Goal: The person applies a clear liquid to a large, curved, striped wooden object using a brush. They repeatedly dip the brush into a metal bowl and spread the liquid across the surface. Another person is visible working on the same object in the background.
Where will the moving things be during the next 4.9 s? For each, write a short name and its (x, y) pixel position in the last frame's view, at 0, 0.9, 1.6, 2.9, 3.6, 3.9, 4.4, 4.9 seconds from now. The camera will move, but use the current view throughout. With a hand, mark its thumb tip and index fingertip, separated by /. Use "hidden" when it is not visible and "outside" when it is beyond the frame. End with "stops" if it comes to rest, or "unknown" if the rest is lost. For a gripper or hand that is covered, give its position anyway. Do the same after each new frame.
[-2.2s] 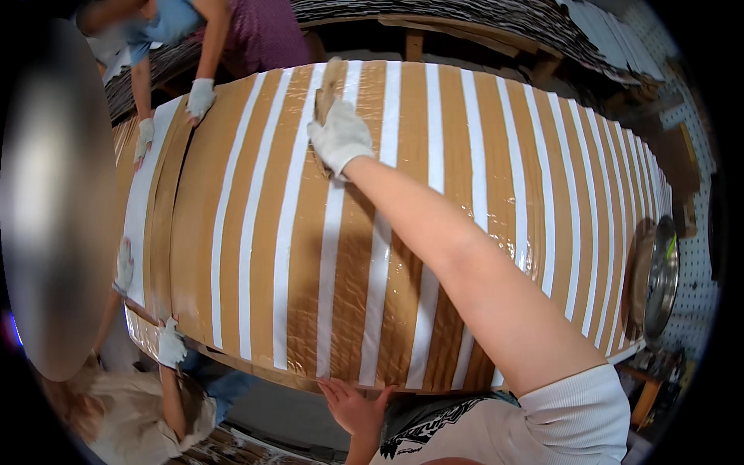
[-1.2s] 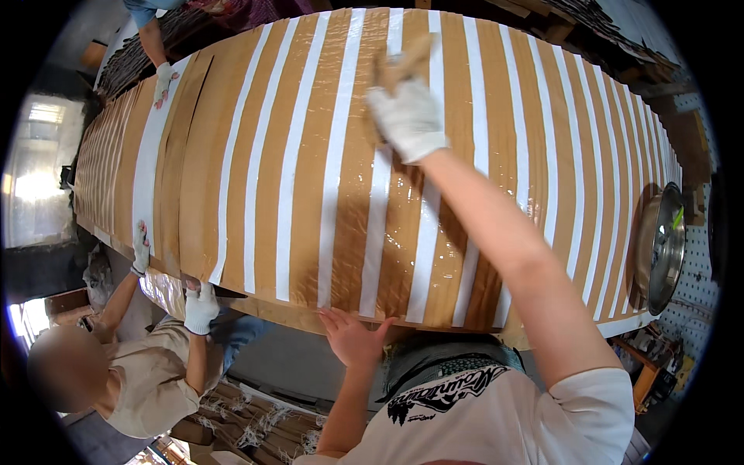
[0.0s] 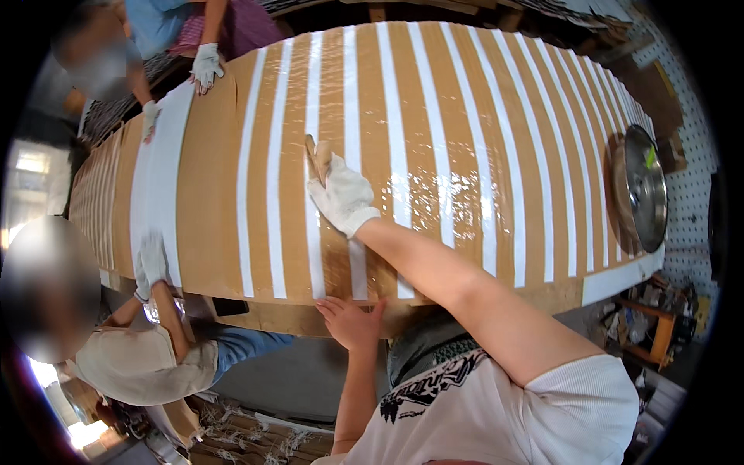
wooden-handled wide brush: (319, 163) (369, 200) (552, 207) (504, 247) (497, 255) (549, 250) (396, 238) (423, 142)
left hand: (385, 301)/(326, 297) (382, 296)/(326, 293) (368, 308)/(320, 290) (351, 293)/(317, 297) (348, 295)/(310, 299) (348, 295)/(308, 296) (355, 299)/(315, 305) (352, 302)/(311, 303)
right hand: (317, 181)/(328, 143) (367, 218)/(369, 194) (543, 209)/(549, 181) (511, 231)/(501, 232) (509, 249)/(501, 251) (556, 247)/(552, 249) (415, 248)/(417, 234) (432, 160)/(434, 160)

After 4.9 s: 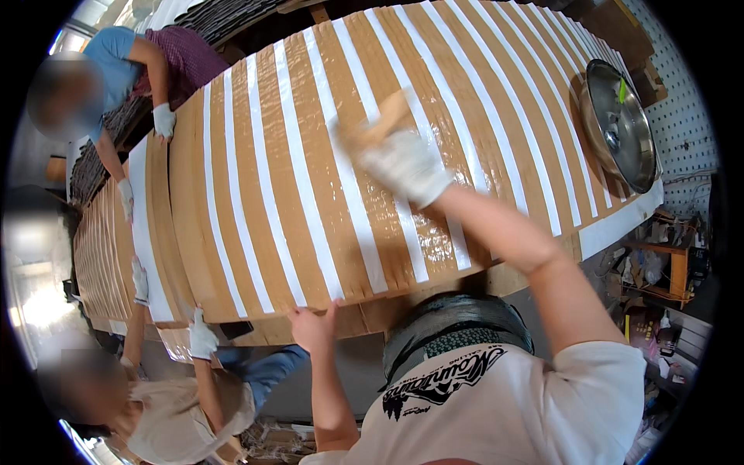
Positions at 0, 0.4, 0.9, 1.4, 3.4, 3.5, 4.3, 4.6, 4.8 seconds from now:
wooden-handled wide brush: (362, 138) (423, 60) (268, 99) (353, 2) (518, 136) (517, 136) (574, 193) (604, 272) (604, 310)
left hand: (339, 303)/(303, 311) (336, 310)/(299, 315) (338, 320)/(299, 323) (340, 324)/(300, 322) (339, 314)/(300, 308) (338, 317)/(300, 309) (344, 313)/(330, 291) (444, 308)/(440, 285) (538, 285)/(542, 262)
right hand: (373, 154)/(378, 153) (420, 53)/(426, 52) (277, 97)/(290, 101) (338, 15)/(343, 17) (511, 130)/(521, 128) (513, 131)/(525, 130) (570, 195)/(576, 197) (615, 271)/(612, 266) (617, 313)/(611, 306)

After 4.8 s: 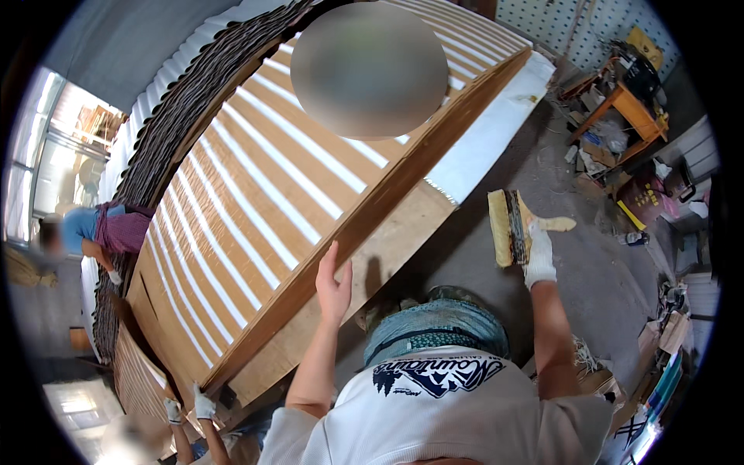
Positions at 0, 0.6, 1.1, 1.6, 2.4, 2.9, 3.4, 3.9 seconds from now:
wooden-handled wide brush: (514, 228) (565, 149) (440, 40) (419, 27) (435, 15) (425, 8) (416, 16) (402, 25)
large metal bowl: (372, 67) (372, 67) (365, 81) (383, 54) (396, 38) (384, 37) (373, 49) (374, 45)
green-handled metal ladle: hidden hidden hidden (369, 37) (379, 6) (375, 18) (357, 16) (362, 31)
left hand: (349, 264)/(336, 243) (315, 123)/(321, 124) (280, 126)/(299, 129) (299, 116)/(321, 119) (340, 72)/(353, 75) (323, 75)/(340, 77) (312, 82)/(326, 90) (381, 135)/(386, 144)
right hand: (533, 219)/(524, 217) (580, 139)/(561, 139) (448, 22)/(442, 37) (433, 13)/(422, 21) (440, 4)/(431, 13) outside/(425, 6) (423, 4)/(417, 13) (401, 14)/(399, 17)

